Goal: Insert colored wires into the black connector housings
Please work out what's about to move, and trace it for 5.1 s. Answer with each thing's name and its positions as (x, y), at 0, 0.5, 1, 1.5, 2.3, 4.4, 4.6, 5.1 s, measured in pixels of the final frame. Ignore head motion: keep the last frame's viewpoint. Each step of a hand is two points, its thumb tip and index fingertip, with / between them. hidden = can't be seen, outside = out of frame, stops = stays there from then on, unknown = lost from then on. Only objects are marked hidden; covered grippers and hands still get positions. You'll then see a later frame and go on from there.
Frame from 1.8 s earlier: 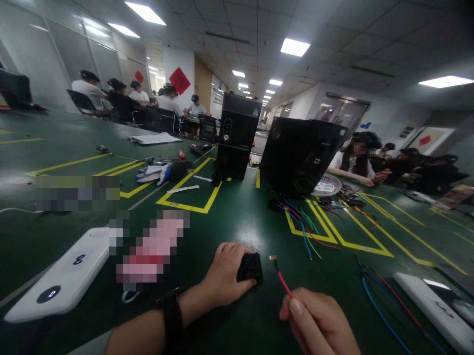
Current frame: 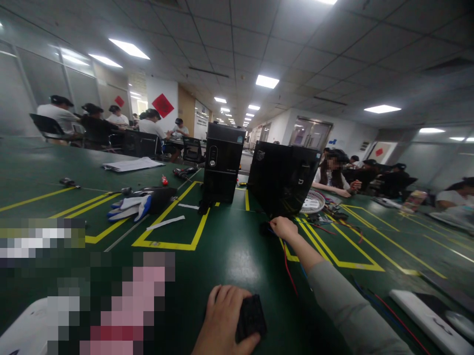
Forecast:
black connector housing: (252, 317) (252, 316) (252, 317) (252, 317) (252, 317) (254, 232) stops
black connector housing: (265, 229) (265, 229) (265, 229) (265, 229) (266, 226) (257, 352) (256, 343) (249, 320)
red wire with black sleeve: (287, 262) (289, 263) (289, 263) (289, 262) (286, 253) outside outside outside
blue wire: (302, 272) (302, 272) (302, 272) (291, 259) (278, 244) hidden hidden hidden
left hand: (249, 338)/(255, 305) (250, 337)/(254, 304) (251, 338)/(254, 305) (251, 339)/(254, 305) (251, 340)/(253, 304) (253, 232)/(249, 225) (252, 245)/(248, 238) (245, 348)/(253, 293)

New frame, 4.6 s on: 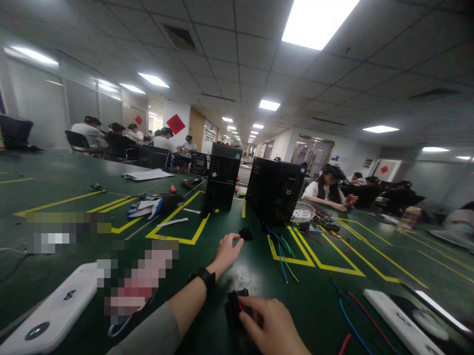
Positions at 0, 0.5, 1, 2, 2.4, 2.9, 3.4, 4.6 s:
black connector housing: (236, 305) (231, 292) (231, 287) (230, 282) stops
red wire with black sleeve: (244, 311) outside (249, 336) (242, 329) (243, 328) (245, 329) (245, 328) (246, 332)
red wire: hidden (300, 345) (284, 341) (269, 325) (274, 330) (275, 317) (277, 325) (275, 316)
blue wire: hidden hidden (254, 325) (243, 317) (244, 316) (245, 316) (247, 314) (245, 317)
left hand: (242, 240)/(240, 235) (228, 310)/(238, 273) (236, 303)/(236, 280) (237, 300)/(237, 281) (237, 300)/(237, 279) (238, 299)/(239, 280) (238, 299)/(239, 280) (237, 300)/(235, 280)
right hand: (245, 314)/(237, 301) (244, 299)/(234, 291) (247, 298)/(243, 305) (245, 292)/(247, 312) (244, 305)/(251, 329) (247, 291)/(246, 304) (249, 301)/(247, 309) (251, 297)/(249, 304)

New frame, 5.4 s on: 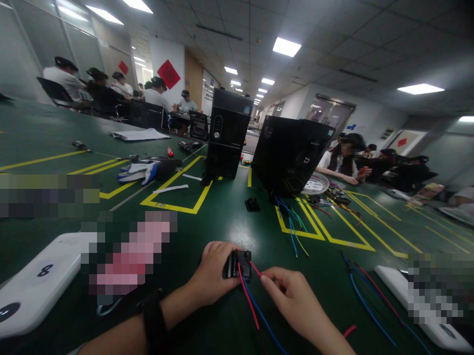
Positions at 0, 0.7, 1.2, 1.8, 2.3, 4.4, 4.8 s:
black connector housing: (252, 204) (252, 204) (252, 204) (252, 204) (252, 204) (268, 208) (268, 210)
red wire with black sleeve: (255, 316) (255, 317) (253, 306) (251, 300) (251, 299) (258, 312) (261, 322)
red wire: (294, 307) (319, 253) (291, 223) (287, 221) (288, 221) (304, 228) (312, 242)
blue wire: (263, 319) (264, 320) (258, 309) (256, 302) (256, 303) (264, 315) (269, 324)
right hand: (261, 276)/(259, 288) (311, 210)/(311, 197) (260, 200)/(261, 200) (257, 201)/(258, 200) (257, 200)/(258, 199) (272, 205)/(275, 202) (269, 211)/(271, 209)

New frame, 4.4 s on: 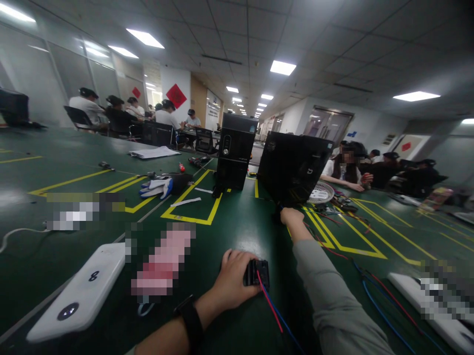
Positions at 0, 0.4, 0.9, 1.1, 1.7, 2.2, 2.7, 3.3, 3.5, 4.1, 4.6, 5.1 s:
red wire with black sleeve: (276, 317) (280, 325) (278, 324) (278, 324) (278, 322) (278, 309) (276, 313) stops
red wire: (313, 237) (322, 251) (320, 243) stops
blue wire: (282, 319) (289, 329) (290, 325) (291, 326) (291, 323) (282, 298) (281, 300) (278, 305) (280, 301) (281, 301) (281, 300) (296, 289)
left hand: (260, 289)/(260, 264) (261, 288)/(261, 264) (261, 286)/(261, 265) (260, 285)/(261, 264) (261, 286)/(260, 265) (256, 279)/(255, 259) stops
right hand: (280, 214)/(283, 212) (279, 221)/(280, 218) (303, 258)/(290, 281) (306, 260)/(307, 302) (280, 271)/(282, 292) (268, 288)/(267, 290) (271, 290)/(268, 299) (266, 296)/(272, 315) (269, 290)/(268, 301) (270, 289)/(268, 302) (269, 289)/(268, 300) (279, 275)/(276, 282)

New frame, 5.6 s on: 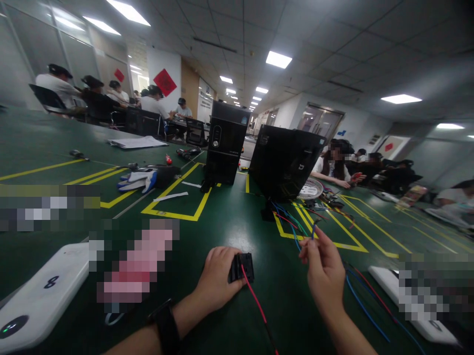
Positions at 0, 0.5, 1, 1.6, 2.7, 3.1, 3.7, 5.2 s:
red wire with black sleeve: (263, 315) (262, 310) (262, 309) (262, 308) (265, 313) (266, 312) (271, 308) (276, 304)
blue wire: (313, 251) (294, 232) (291, 228) (289, 226) (294, 228) stops
right hand: (310, 241)/(312, 226) (283, 208)/(284, 208) (274, 215)/(277, 213) (270, 216)/(272, 212) (271, 247)/(266, 244) (250, 286)/(251, 280) (253, 281)/(253, 286) (254, 285)/(255, 293)

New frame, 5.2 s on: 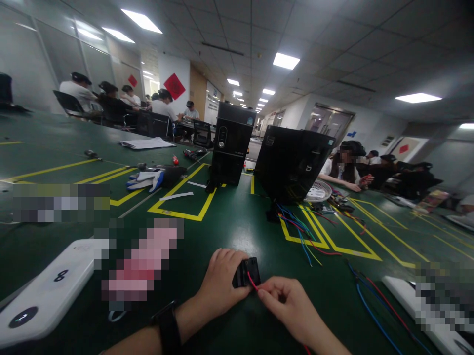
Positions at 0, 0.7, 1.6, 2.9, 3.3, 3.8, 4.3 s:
red wire with black sleeve: (280, 312) (281, 318) (284, 320) (284, 318) (285, 320) (278, 323) (299, 307)
right hand: (258, 290)/(259, 299) (257, 291)/(259, 300) (260, 291)/(262, 304) (261, 289)/(261, 298) (262, 293)/(268, 312) (255, 295)/(262, 318) (295, 265)/(287, 261)

